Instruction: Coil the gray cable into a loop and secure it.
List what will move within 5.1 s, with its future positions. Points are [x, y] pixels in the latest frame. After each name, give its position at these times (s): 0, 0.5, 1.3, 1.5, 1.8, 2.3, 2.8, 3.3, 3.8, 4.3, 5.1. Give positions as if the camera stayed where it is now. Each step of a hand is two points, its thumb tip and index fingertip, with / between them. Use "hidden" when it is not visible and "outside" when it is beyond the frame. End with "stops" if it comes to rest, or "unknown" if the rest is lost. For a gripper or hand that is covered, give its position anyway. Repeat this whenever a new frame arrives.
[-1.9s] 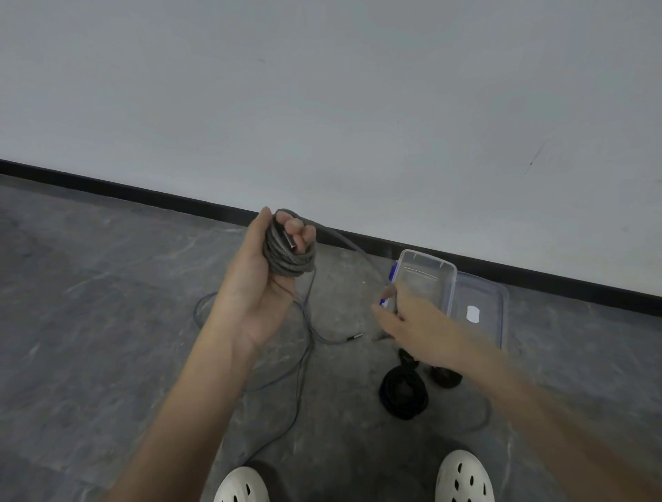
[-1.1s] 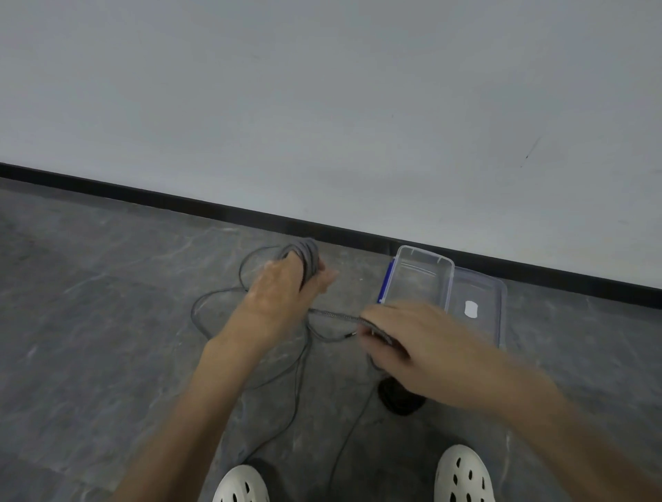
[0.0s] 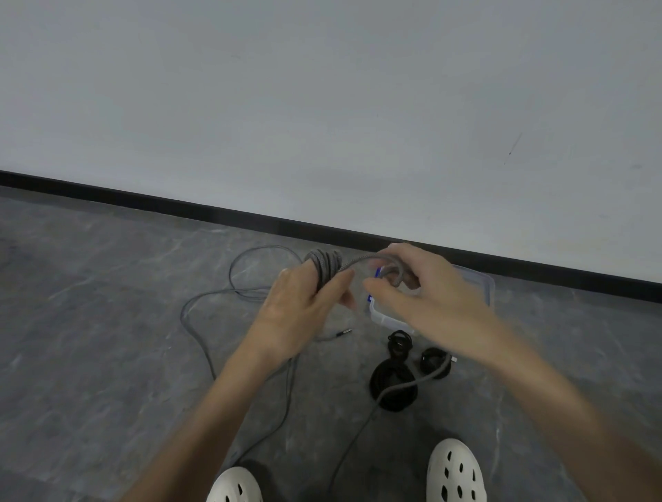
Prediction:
gray cable: [326, 266] [320, 251] [383, 315] [354, 286] [336, 271] [259, 227] [258, 224] [322, 268] [371, 335] [347, 271] [301, 261]
left hand: [348, 269]/[350, 303] [342, 249]/[350, 285] [403, 282]/[412, 309] [365, 252]/[386, 268] [342, 240]/[364, 246] [277, 210]/[313, 225] [277, 211]/[305, 228] [342, 265]/[341, 305] [400, 295]/[403, 331] [375, 276]/[392, 291] [310, 220]/[332, 231]
right hand: [364, 278]/[365, 270] [387, 232]/[377, 238] [402, 260]/[380, 240] [368, 284]/[347, 287] [350, 292]/[348, 311] [325, 315]/[329, 327] [340, 309]/[333, 304] [365, 292]/[350, 294] [389, 258]/[375, 248] [352, 280]/[354, 224] [318, 312]/[307, 293]

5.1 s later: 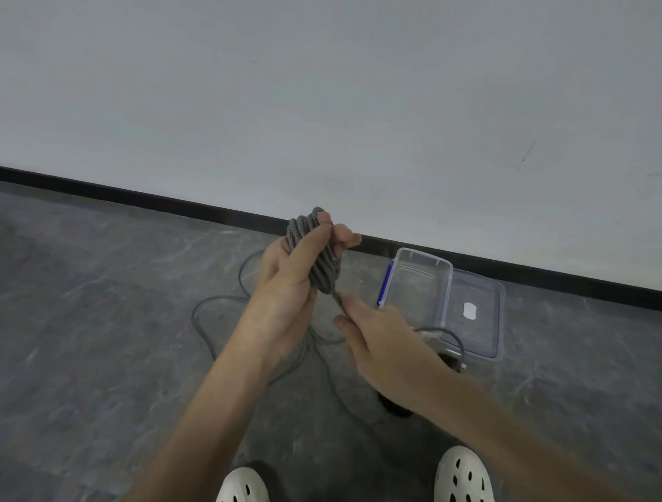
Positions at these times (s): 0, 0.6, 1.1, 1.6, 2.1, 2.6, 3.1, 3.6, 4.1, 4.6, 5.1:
gray cable: [320, 264] [294, 230] [348, 267] [357, 297] [317, 257] [325, 251] [384, 329] [382, 295] [386, 297] [381, 295] [384, 292]
left hand: [330, 224]/[354, 235] [321, 221]/[335, 231] [379, 269]/[368, 306] [371, 263]/[397, 286] [312, 220]/[331, 222] [352, 253]/[364, 254] [400, 279]/[415, 330] [422, 296]/[430, 321] [417, 303]/[420, 324] [417, 299]/[422, 325] [419, 291]/[422, 306]
right hand: [334, 314]/[323, 296] [328, 329]/[306, 324] [364, 308]/[367, 322] [406, 278]/[425, 316] [346, 331]/[358, 357] [362, 317]/[371, 344] [398, 282]/[399, 282] [395, 266]/[372, 281] [391, 267]/[374, 280] [387, 265]/[369, 278] [390, 262]/[374, 271]

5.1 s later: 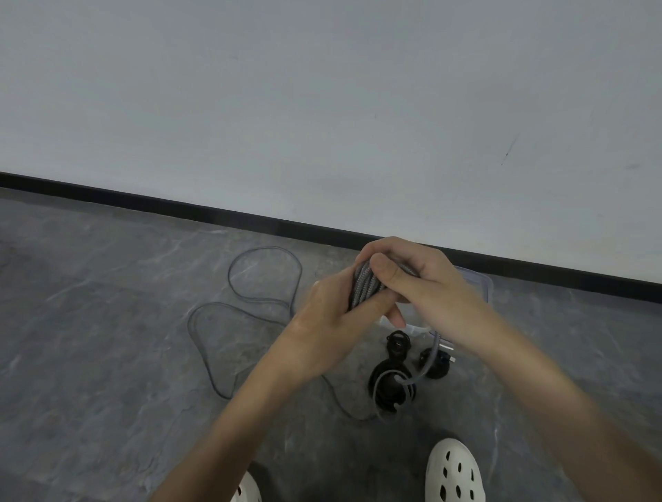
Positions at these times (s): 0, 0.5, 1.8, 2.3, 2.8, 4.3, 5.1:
gray cable: [364, 288] [380, 281] [320, 270] [329, 249] [333, 246] [279, 236] [364, 279]
left hand: [398, 286]/[402, 301] [403, 284]/[396, 320] [325, 235]/[338, 247] [323, 226]/[306, 265] [328, 224]/[312, 262] [301, 229]/[314, 247] [379, 277]/[382, 312]
right hand: [368, 258]/[354, 267] [402, 215]/[374, 262] [337, 291]/[334, 283] [333, 286]/[336, 296] [358, 274]/[341, 295] [299, 348]/[321, 369] [382, 258]/[380, 261]

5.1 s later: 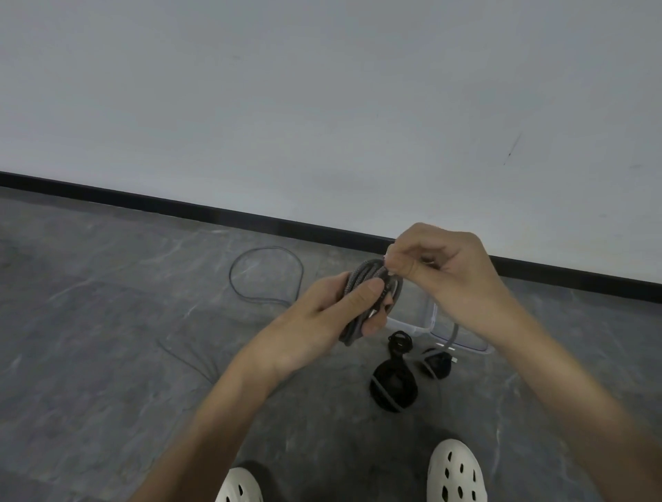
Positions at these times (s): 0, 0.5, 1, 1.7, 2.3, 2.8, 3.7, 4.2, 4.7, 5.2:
gray cable: [367, 279] [367, 264] [342, 249] [319, 243] [277, 230] [291, 240] [374, 282] [347, 251] [310, 241] [263, 221]
left hand: [383, 278]/[386, 313] [360, 259]/[365, 288] [337, 241]/[338, 265] [337, 241]/[354, 252] [304, 228]/[311, 234] [313, 248]/[313, 250] [392, 286]/[387, 315] [339, 238]/[361, 255] [290, 215]/[325, 229] [284, 217]/[290, 214]
right hand: [386, 258]/[383, 262] [381, 252]/[373, 259] [361, 272]/[345, 225] [331, 302]/[328, 248] [315, 326]/[307, 345] [343, 312]/[314, 312] [402, 233]/[386, 245] [380, 260]/[368, 213] [335, 299]/[332, 284] [337, 298]/[319, 292]

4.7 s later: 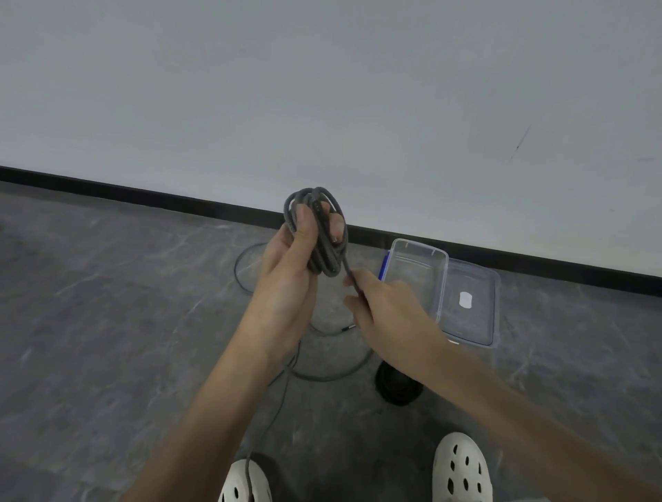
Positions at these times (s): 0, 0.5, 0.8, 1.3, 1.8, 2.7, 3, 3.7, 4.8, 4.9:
gray cable: [321, 233] [274, 213] [283, 215] [307, 222] [328, 243] [383, 268] [361, 241] [322, 232] [330, 239] [337, 240]
left hand: [303, 206]/[337, 220] [295, 209]/[301, 206] [306, 214]/[315, 208] [336, 237]/[329, 228] [370, 258]/[344, 250] [402, 279]/[399, 298] [366, 244]/[379, 252] [340, 224]/[353, 227] [324, 212]/[346, 234] [329, 220]/[354, 241]
right hand: [344, 292]/[341, 278] [347, 290]/[329, 285] [337, 305]/[330, 314] [344, 296]/[343, 299] [388, 260]/[355, 286] [425, 222]/[403, 252] [401, 232]/[402, 262] [350, 283]/[355, 275] [394, 229]/[378, 273] [392, 233]/[382, 277]

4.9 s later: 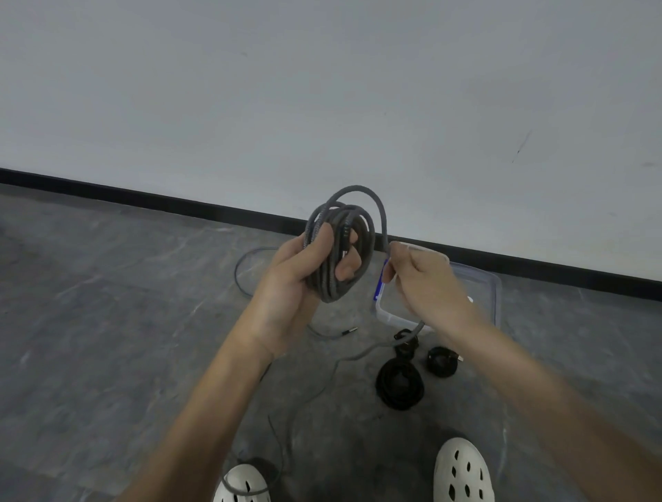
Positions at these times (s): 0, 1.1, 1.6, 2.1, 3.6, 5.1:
gray cable: [338, 244] [292, 226] [276, 219] [313, 232] [361, 261] [299, 222]
left hand: [330, 225]/[356, 246] [326, 219]/[325, 219] [316, 221]/[303, 210] [345, 244]/[335, 237] [362, 244]/[375, 269] [334, 228]/[325, 220]
right hand: [393, 237]/[384, 282] [322, 319]/[312, 330] [327, 318]/[308, 324] [368, 281]/[332, 289] [395, 235]/[384, 242] [322, 337]/[323, 349]

